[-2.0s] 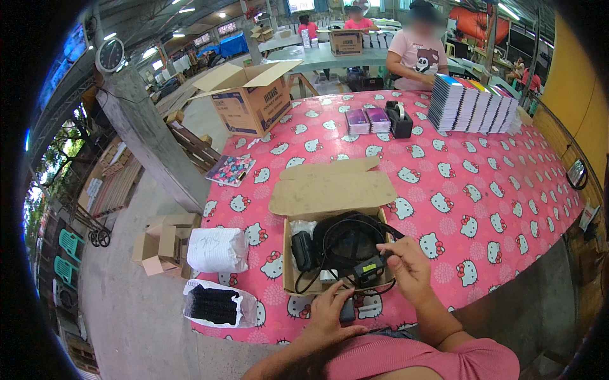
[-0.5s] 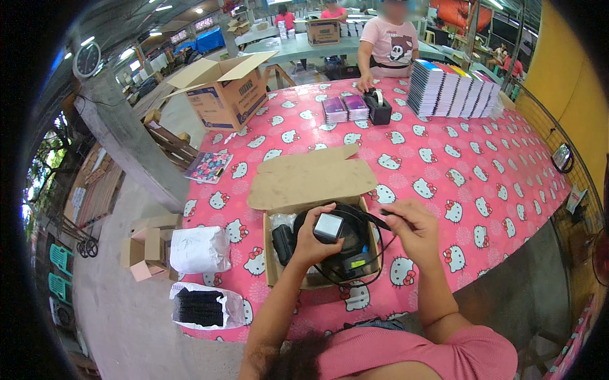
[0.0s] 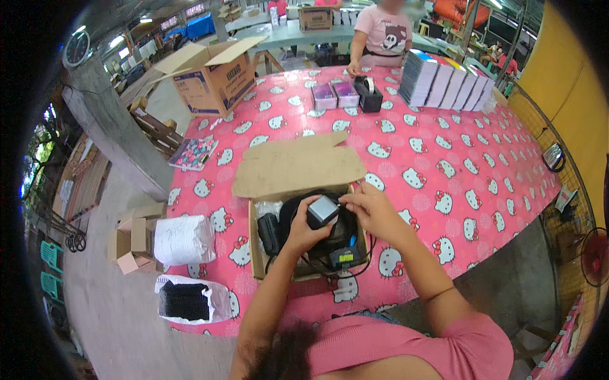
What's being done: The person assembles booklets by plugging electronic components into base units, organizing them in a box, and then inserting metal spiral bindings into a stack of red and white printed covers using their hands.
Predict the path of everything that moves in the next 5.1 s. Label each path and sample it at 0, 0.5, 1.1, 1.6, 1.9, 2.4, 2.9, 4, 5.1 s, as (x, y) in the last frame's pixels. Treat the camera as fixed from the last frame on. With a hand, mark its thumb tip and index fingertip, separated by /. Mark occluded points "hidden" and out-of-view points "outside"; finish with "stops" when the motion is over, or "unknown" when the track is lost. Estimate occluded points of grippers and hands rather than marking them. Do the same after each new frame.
black rectangular power bank: (323, 212) (320, 211) (319, 213) (325, 211) (328, 209) (337, 206) (334, 209) (324, 216) (336, 210)
short black USB cable: (369, 233) (365, 227) (359, 216) (357, 222) (359, 221) (364, 220) (364, 230) (365, 235) (351, 224)
left hand: (330, 226)/(319, 198) (330, 226)/(315, 200) (299, 204)/(314, 202) (310, 205)/(326, 207) (314, 228)/(307, 219) (341, 223)/(330, 196) (342, 227)/(329, 200) (341, 224)/(328, 200) (336, 226)/(336, 199)
right hand: (348, 208)/(343, 201) (345, 200)/(343, 191) (349, 213)/(347, 204) (341, 210)/(339, 202) (344, 210)/(342, 202) (358, 205)/(356, 196) (347, 211)/(344, 205) (334, 212)/(332, 207) (342, 221)/(339, 228)

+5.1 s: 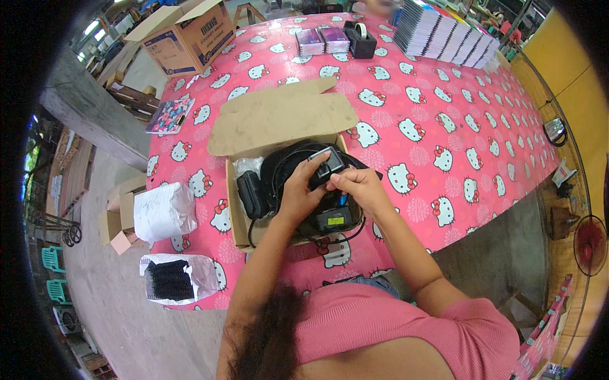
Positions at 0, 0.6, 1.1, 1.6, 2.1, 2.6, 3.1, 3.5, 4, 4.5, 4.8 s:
black rectangular power bank: (326, 166) (328, 167) (325, 166) (310, 152) (308, 134) (396, 150) stops
black vented device with yellow label: (334, 219) (334, 219) (337, 220) (331, 218) (359, 206) (401, 219) stops
short black USB cable: (344, 182) hidden hidden hidden (353, 168) (401, 180) (406, 178) stops
left hand: (326, 185)/(326, 153) (327, 175)/(323, 161) (335, 176)/(314, 145) (323, 160)/(301, 135) (315, 136)/(288, 109) (402, 159)/(394, 125) (397, 166)/(401, 148) (396, 168)/(396, 145) (391, 167)/(398, 141) (392, 169)/(398, 142) (387, 171)/(394, 143)
right hand: (333, 179)/(329, 187) (327, 181)/(328, 187) (336, 212)/(338, 189) (344, 228)/(332, 177) (366, 186)/(365, 174) (407, 205)/(406, 205) (413, 199)/(415, 194) (406, 165)/(408, 157) (399, 161)/(400, 166) stops

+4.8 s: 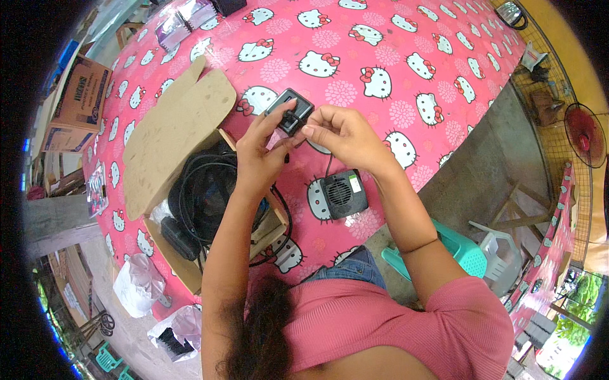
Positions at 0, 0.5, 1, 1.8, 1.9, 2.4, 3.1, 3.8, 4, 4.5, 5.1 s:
right hand: (303, 132)/(304, 136) (307, 133)/(309, 142) (311, 135)/(315, 145) (313, 132)/(311, 143) (313, 132)/(310, 143) (308, 138)/(308, 144) (309, 142)/(308, 145) (309, 143)/(321, 151) (310, 143)/(323, 152) (312, 143)/(315, 151) (311, 144)/(324, 153)

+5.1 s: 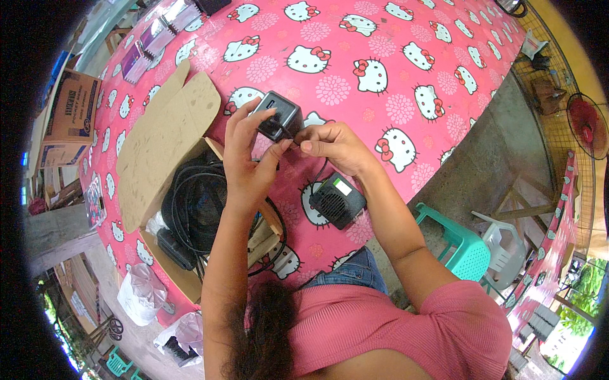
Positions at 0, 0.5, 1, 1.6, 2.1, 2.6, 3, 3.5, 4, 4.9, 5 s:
left hand: (286, 143)/(271, 108) (286, 142)/(273, 109) (285, 143)/(274, 110) (285, 143)/(273, 110) (286, 144)/(274, 110) (291, 141)/(255, 101) (298, 135)/(258, 106) (294, 131)/(256, 101) (290, 115)/(259, 95) (291, 117)/(269, 100) (290, 117)/(269, 101)
right hand: (302, 148)/(316, 156) (305, 142)/(297, 144) (302, 148)/(305, 155) (303, 147)/(305, 154) (301, 146)/(305, 152) (297, 143)/(302, 148) (297, 143)/(300, 146) (303, 145)/(309, 151) stops

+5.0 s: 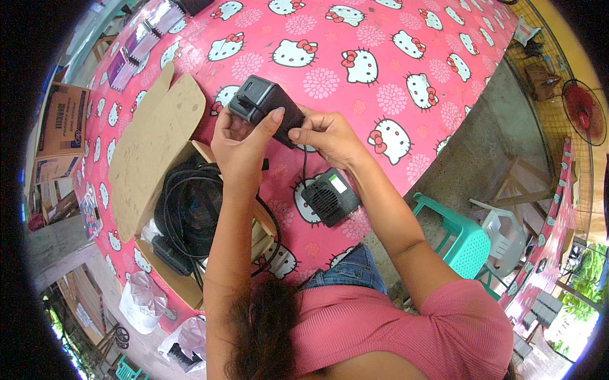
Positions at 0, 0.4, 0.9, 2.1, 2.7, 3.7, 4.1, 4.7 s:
short black USB cable: (303, 144) (301, 146) (304, 148) (305, 147) (304, 147) (304, 165) (300, 154) (317, 132)
right hand: (291, 138)/(299, 143) (292, 138)/(298, 144) (296, 142)/(301, 146) (296, 141)/(302, 143) (297, 141)/(301, 141) (265, 119)/(261, 100) (255, 106)/(255, 90) (291, 89)/(277, 75)

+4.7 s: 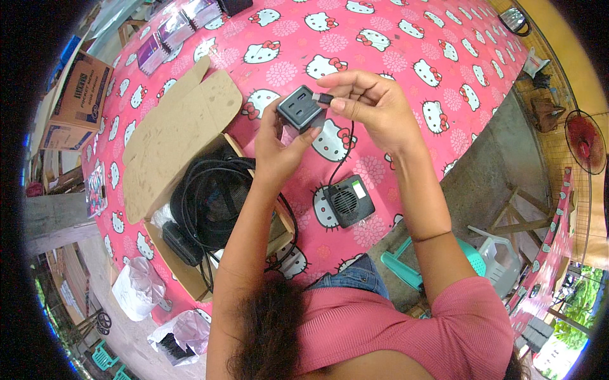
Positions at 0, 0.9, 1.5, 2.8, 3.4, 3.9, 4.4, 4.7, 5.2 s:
black vented device with yellow label: (349, 200) (349, 200) (349, 200) (334, 212) (359, 221) (354, 239) (344, 234) (338, 230) (328, 224)
short black USB cable: (350, 141) (345, 148) (343, 148) (359, 220) (375, 255) (392, 295) (393, 289) (391, 282) hidden
left hand: (319, 131)/(290, 98) (331, 151)/(308, 100) (337, 156)/(312, 120) (350, 223)/(336, 180) (361, 243)/(350, 207) (357, 266)/(347, 221) unknown
right hand: (333, 100)/(321, 86) (346, 150)/(355, 109) (343, 161)/(336, 111) (346, 197)/(344, 191) (379, 368)/(365, 366) outside outside outside outside

